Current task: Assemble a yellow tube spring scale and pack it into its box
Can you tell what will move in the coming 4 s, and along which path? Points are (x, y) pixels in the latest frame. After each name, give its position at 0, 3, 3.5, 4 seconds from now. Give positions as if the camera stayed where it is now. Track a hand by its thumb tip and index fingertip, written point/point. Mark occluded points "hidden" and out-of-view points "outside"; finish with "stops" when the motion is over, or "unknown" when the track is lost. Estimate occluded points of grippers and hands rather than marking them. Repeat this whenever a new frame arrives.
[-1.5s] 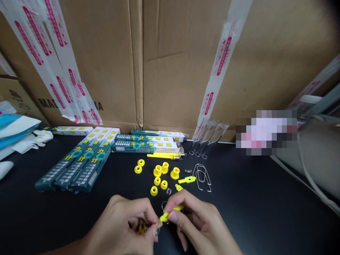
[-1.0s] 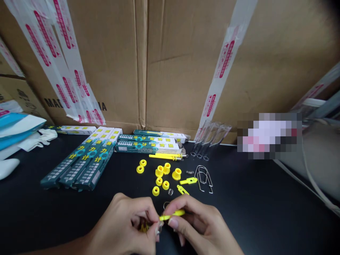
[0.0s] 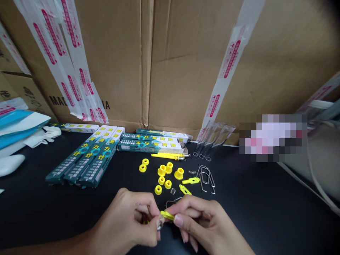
left hand: (157, 224)/(155, 233) (151, 219)/(156, 222) (151, 218)/(156, 221) (150, 223)/(156, 223)

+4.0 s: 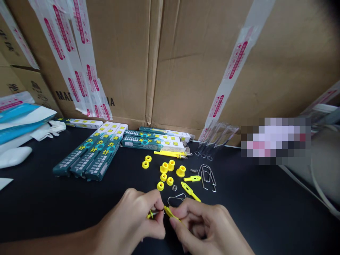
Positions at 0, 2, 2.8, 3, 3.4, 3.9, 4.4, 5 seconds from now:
yellow scale rod with metal spring and hook: (151, 214) (153, 217) (155, 216) (155, 217) (155, 220) (157, 222) (155, 218) (155, 215)
flat yellow slotted connector with stem: hidden (176, 225) (179, 207) (179, 207) (178, 211) (177, 208) (182, 206) (182, 201)
left hand: (152, 217)/(158, 217) (162, 225)/(157, 215) (169, 222)/(169, 222) (170, 222)/(166, 223) (170, 227)/(156, 227) (173, 226)/(153, 231) (170, 221)/(156, 220) (169, 220)/(159, 218)

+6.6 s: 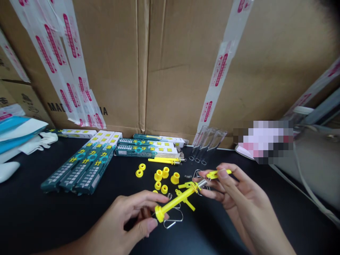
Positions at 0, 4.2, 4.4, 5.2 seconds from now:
yellow scale rod with metal spring and hook: (178, 200) (147, 209) (139, 206) (140, 207)
flat yellow slotted connector with stem: (218, 174) (187, 210) (177, 208) (179, 227)
left hand: (159, 220)/(166, 203) (180, 207)/(182, 204) (170, 209)/(173, 209) (181, 221)/(171, 227)
right hand: (217, 168)/(215, 171) (187, 210)/(193, 202) (190, 212)/(193, 200) (193, 178)/(186, 173)

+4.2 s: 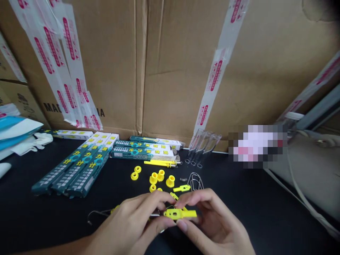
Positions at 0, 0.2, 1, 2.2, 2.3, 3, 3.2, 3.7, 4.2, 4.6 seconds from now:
yellow scale rod with metal spring and hook: (139, 213) (132, 210) (132, 211) (125, 210) (125, 211) (128, 214) (127, 213) (126, 215) stops
flat yellow slotted connector with stem: (180, 214) (170, 212) (170, 231) (163, 213) (163, 212) (166, 220) (164, 217) stops
small metal coil spring: (185, 179) hidden hidden (182, 213) (181, 212) (175, 220) (173, 216) stops
clear graduated plastic tube: (209, 150) (209, 150) (209, 150) (209, 150) (209, 150) (209, 150) (209, 150) (209, 150) (260, 164) (221, 195)
left hand: (172, 212)/(175, 208) (163, 214)/(166, 213) (173, 226)/(163, 232) (162, 209)/(159, 215) (161, 209)/(159, 215) (170, 223)/(164, 221) (165, 213)/(161, 217) (159, 217)/(160, 220) (160, 214)/(157, 221) (161, 213)/(158, 220)
right hand: (179, 214)/(185, 206) (181, 216)/(185, 204) (188, 181)/(181, 176) (180, 213)/(177, 210) (180, 214)/(177, 212) (172, 225)/(171, 211) (185, 225)/(186, 197) (202, 159)/(206, 153) (233, 164)/(225, 167) (196, 199)/(189, 193)

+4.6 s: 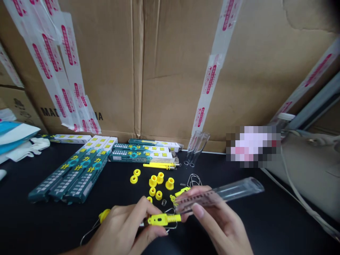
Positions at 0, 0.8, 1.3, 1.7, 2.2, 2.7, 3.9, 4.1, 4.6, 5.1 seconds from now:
yellow scale rod with metal spring and hook: (124, 220) (127, 221) (135, 219) (134, 220) (137, 217) (151, 211) (172, 204) (172, 206) (179, 198) (183, 206)
flat yellow slotted connector with stem: (164, 220) (168, 219) (177, 219) (180, 229) (179, 223) (197, 197) (220, 186) (220, 188) (231, 182) (236, 185)
small metal coil spring: (173, 218) (177, 215) (184, 218) (187, 231) (186, 224) (204, 195) (227, 184) (227, 186) (238, 181) (243, 184)
clear graduated plastic tube: (219, 196) (211, 210) (206, 220) (200, 233) (198, 226) (210, 194) (213, 189) (215, 190) (220, 185) (211, 195)
left hand: (161, 216)/(158, 223) (165, 227)/(152, 216) (149, 228)/(156, 223) (147, 223)/(157, 217) (144, 227)/(152, 213) (145, 215)/(159, 199) (163, 224)/(158, 201) (164, 226)/(160, 202) (163, 216)/(164, 200) (160, 218)/(160, 226)

